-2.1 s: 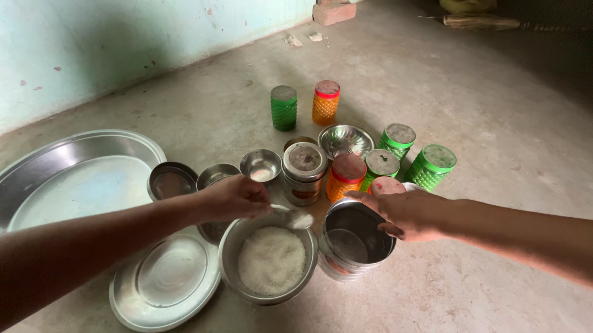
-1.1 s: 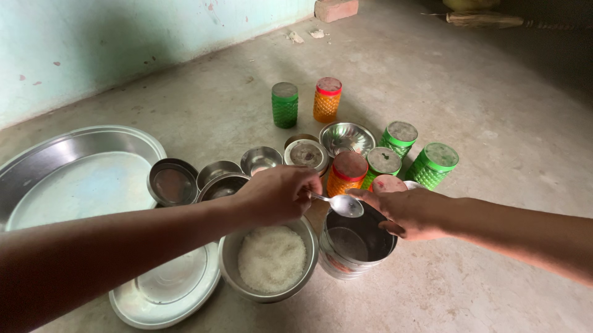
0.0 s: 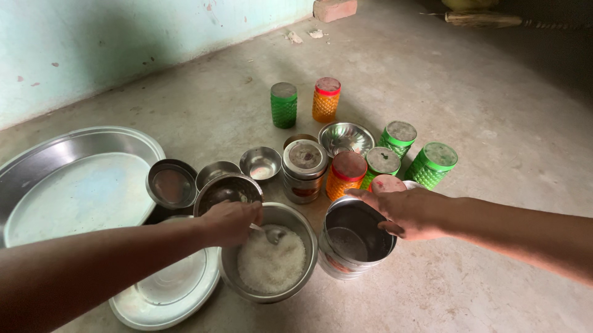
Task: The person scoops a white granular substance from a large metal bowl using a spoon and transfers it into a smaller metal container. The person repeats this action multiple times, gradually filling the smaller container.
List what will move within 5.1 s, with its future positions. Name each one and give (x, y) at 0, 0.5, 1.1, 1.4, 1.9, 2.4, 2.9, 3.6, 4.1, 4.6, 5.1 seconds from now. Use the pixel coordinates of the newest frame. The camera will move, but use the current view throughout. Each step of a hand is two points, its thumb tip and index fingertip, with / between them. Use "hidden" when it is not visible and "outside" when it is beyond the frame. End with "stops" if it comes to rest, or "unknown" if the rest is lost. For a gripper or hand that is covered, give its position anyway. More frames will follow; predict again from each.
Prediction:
metal spoon: (269, 233) (272, 234) (271, 246) (264, 234) (309, 200) (340, 202) (348, 206) (340, 206) (280, 203) (260, 229) (263, 246)
left hand: (244, 234)/(255, 220) (250, 234)/(257, 221) (253, 233)/(254, 234) (232, 228)/(236, 231) (262, 191)/(267, 198) (306, 197)/(305, 199) (324, 197)/(337, 191) (299, 208)/(315, 193) (248, 203)/(260, 188) (240, 227)/(244, 217) (244, 246)/(246, 234)
right hand: (381, 232)/(350, 191) (383, 232)/(351, 192) (383, 233)/(350, 191) (384, 233)/(351, 193) (383, 233)/(349, 192) (381, 233)/(345, 189) (352, 211)/(340, 187) (343, 208)/(339, 203) (364, 230)/(347, 224) (379, 236)/(358, 238) (378, 235)/(359, 239)

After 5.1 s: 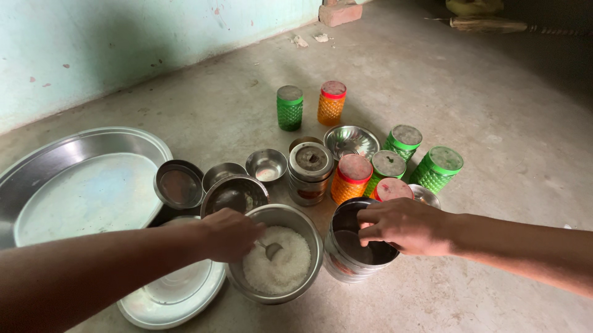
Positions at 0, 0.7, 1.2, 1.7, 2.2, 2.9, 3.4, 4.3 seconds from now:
metal spoon: (269, 248) (272, 231) (311, 206) (339, 207) (342, 213) (263, 228) (264, 248) (267, 251)
left hand: (250, 248)/(252, 236) (245, 229)/(242, 229) (280, 203)/(276, 197) (312, 203)/(310, 195) (316, 206)/(322, 192) (245, 214)/(240, 218) (232, 254)/(242, 237) (233, 276)/(243, 258)
right hand: (384, 238)/(364, 242) (376, 252)/(376, 245) (369, 253)/(387, 244) (383, 251)/(377, 244) (385, 251)/(377, 246) (383, 252)/(374, 245) stops

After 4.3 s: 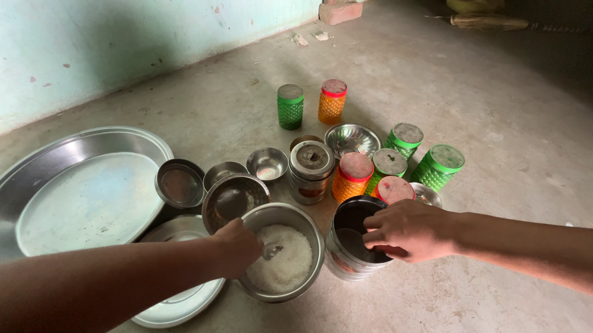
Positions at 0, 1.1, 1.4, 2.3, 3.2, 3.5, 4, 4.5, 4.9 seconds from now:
metal spoon: (268, 250) (277, 255) (277, 252) (276, 248) (290, 210) (327, 201) (358, 222) (355, 222) (291, 203)
left hand: (234, 274)/(244, 256) (250, 258)/(256, 245) (253, 246)/(258, 248) (254, 251)/(264, 247) (257, 204)/(267, 214) (300, 198)/(305, 202) (344, 212)/(346, 210) (351, 211)/(359, 195) (273, 201)/(266, 183)
right hand: (381, 252)/(375, 246) (382, 253)/(373, 247) (382, 253)/(373, 247) (382, 254)/(373, 247) (369, 199)/(351, 182) (352, 179)/(341, 165) (350, 217)/(339, 195) (348, 219)/(342, 207) (338, 230)/(322, 183)

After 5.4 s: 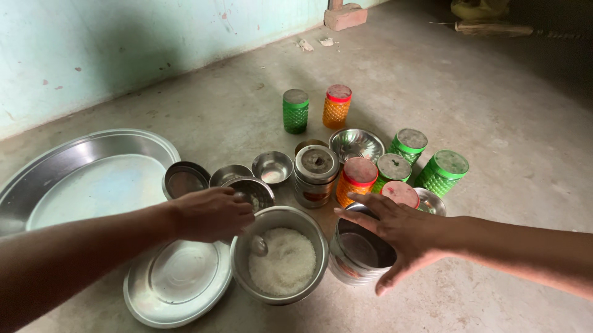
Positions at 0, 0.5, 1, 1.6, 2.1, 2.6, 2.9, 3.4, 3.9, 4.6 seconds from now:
metal spoon: (256, 240) (269, 253) (273, 256) (274, 255) (284, 239) (337, 219) (343, 217) (331, 216) (283, 249) (286, 257)
left hand: (238, 239)/(244, 222) (259, 249)/(262, 238) (251, 252)/(261, 248) (251, 252)/(263, 250) (266, 232)/(268, 237) (313, 214)/(317, 214) (312, 214)/(333, 208) (309, 207)/(313, 209) (266, 247)/(279, 235) (260, 263)/(273, 254)
right hand: (386, 295)/(336, 211) (387, 289)/(332, 211) (388, 287)/(331, 210) (389, 288)/(331, 211) (389, 287)/(331, 211) (388, 289)/(342, 195) (389, 291)/(339, 199) (388, 290)/(341, 207) stops

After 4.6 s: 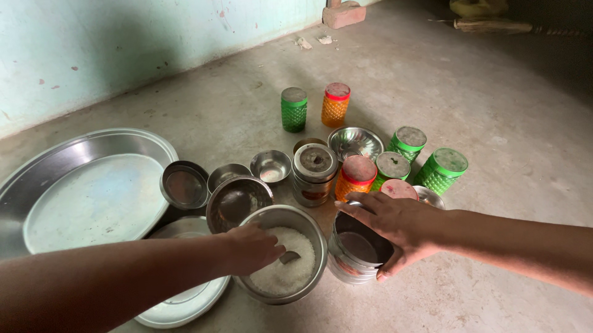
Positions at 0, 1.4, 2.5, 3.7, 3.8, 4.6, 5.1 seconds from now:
metal spoon: (284, 255) (283, 256) (284, 229) (362, 249) (364, 254) (368, 254) (370, 254)
left hand: (259, 261)/(272, 253) (255, 262)/(268, 251) (257, 228)/(271, 223) (336, 270)/(339, 263) (342, 272)/(341, 261) (348, 270)/(349, 263) (345, 269)/(348, 260)

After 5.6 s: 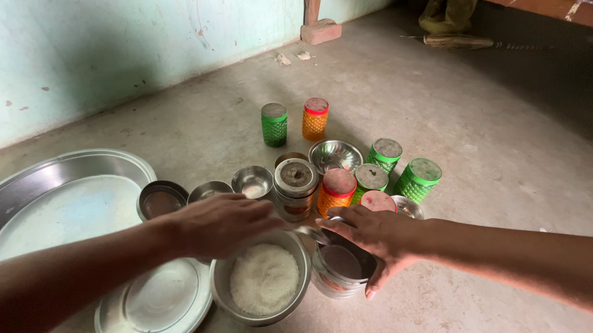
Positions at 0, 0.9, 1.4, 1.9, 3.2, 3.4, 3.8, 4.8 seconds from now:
metal spoon: (310, 232) (262, 239) (261, 247) (262, 244) (262, 259) (262, 254) (258, 238) (325, 233)
left hand: (252, 240)/(283, 223) (240, 246)/(246, 238) (230, 266)/(242, 250) (234, 260)/(240, 247) (230, 261)/(242, 260) (228, 254)/(236, 255) (222, 233)/(231, 235) (293, 228)/(308, 218)

